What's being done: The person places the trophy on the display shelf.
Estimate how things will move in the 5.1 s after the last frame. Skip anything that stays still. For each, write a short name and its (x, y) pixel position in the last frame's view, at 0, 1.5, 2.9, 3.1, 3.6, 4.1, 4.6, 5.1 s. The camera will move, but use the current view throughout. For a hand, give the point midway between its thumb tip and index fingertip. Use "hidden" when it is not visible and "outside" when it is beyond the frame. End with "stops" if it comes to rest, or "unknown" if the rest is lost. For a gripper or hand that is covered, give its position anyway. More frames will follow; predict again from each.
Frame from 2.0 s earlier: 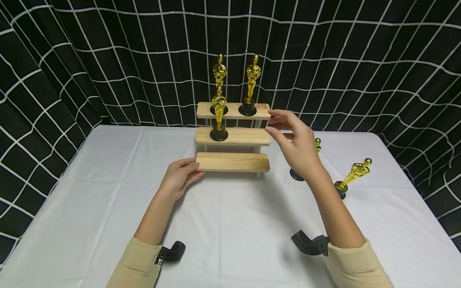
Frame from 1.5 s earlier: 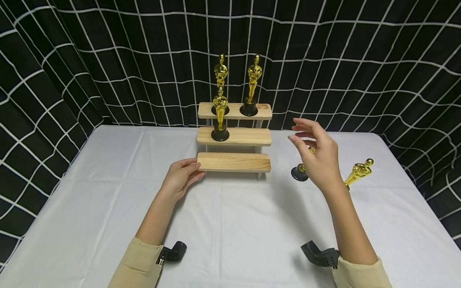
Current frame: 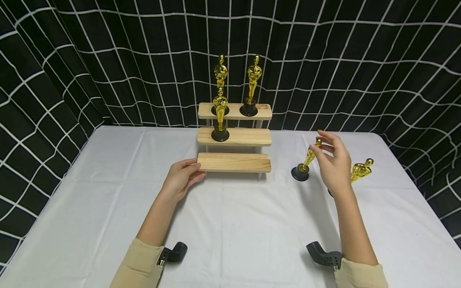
gold statuette trophy with black base: (308, 158) (302, 160) (274, 131) (271, 128) (262, 119) (256, 115) (252, 115) (251, 116)
right hand: (317, 139) (312, 141) (284, 110) (280, 106) (273, 97) (266, 92) (261, 95) (260, 96)

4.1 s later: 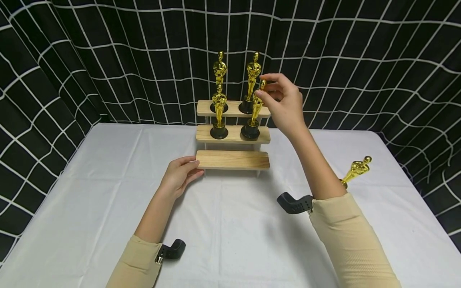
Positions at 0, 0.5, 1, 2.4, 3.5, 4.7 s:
right hand: (265, 90) (260, 93) (259, 94) (283, 115) (317, 139) (364, 146)

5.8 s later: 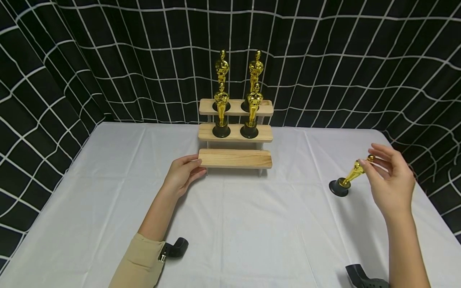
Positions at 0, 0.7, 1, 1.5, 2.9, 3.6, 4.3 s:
gold statuette trophy with black base: (353, 174) (353, 174) (352, 174) (342, 167) (291, 144) (263, 139) (242, 137)
right hand: (364, 151) (360, 155) (361, 154) (351, 146) (299, 124) (271, 119) (251, 117)

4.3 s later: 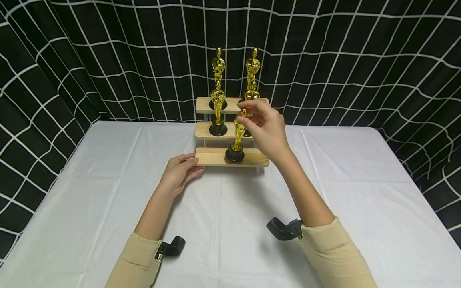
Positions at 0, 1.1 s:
gold statuette trophy with black base: (239, 136) (219, 137)
right hand: (248, 115) (225, 118)

